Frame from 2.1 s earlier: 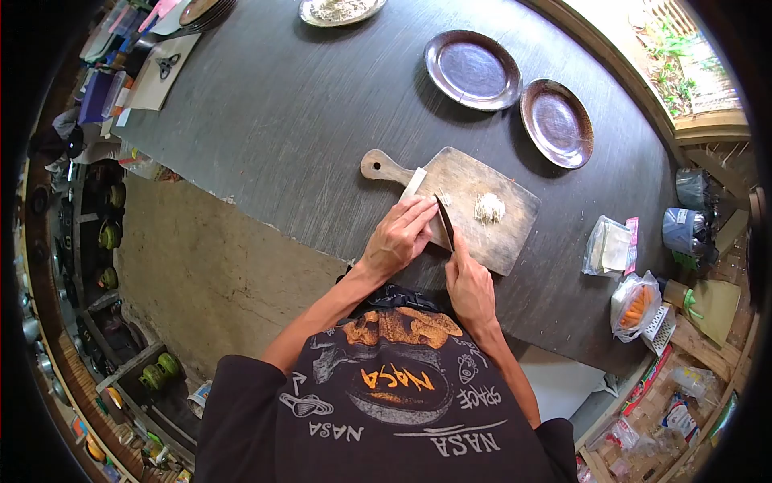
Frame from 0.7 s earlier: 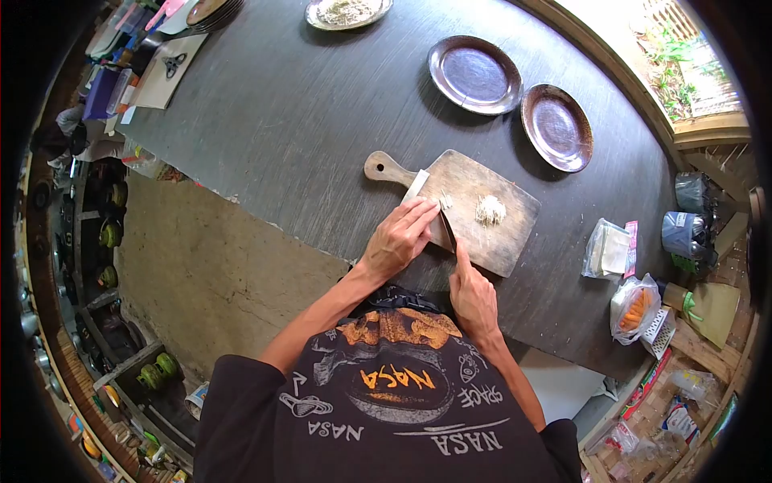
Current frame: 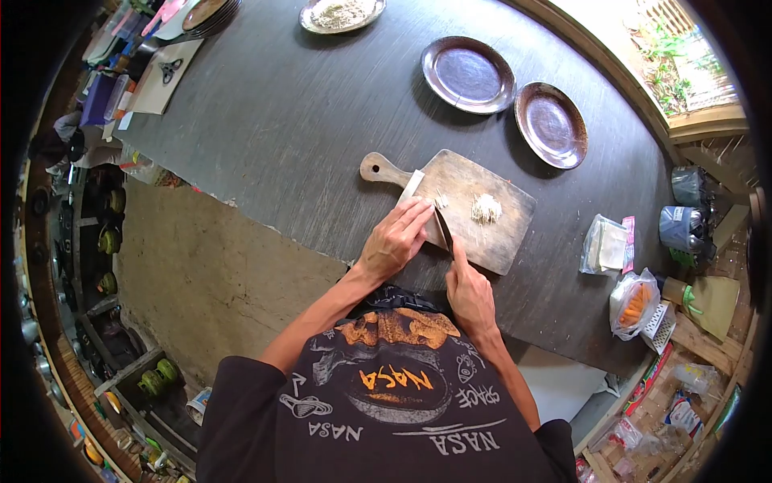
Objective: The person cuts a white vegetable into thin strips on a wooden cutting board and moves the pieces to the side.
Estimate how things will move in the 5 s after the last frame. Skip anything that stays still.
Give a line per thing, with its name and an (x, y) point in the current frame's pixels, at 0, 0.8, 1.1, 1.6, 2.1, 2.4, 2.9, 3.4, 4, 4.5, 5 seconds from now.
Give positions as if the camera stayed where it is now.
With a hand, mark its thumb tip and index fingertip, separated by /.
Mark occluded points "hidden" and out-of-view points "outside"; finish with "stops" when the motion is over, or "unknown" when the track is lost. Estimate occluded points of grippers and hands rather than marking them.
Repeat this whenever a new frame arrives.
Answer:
small bunch of thin white vegetable strips: (442, 202) (442, 202) (442, 202) (442, 202) (442, 202) (442, 202) (454, 200) (473, 205) stops
right hand: (452, 269)/(457, 233) (447, 261)/(453, 223) (450, 269)/(457, 231) (447, 262)/(454, 223) (447, 263)/(453, 226) (451, 273)/(455, 235) (456, 260)/(466, 223) (463, 261)/(474, 225) (454, 260)/(463, 224) (448, 262)/(452, 225) (445, 262)/(451, 225)

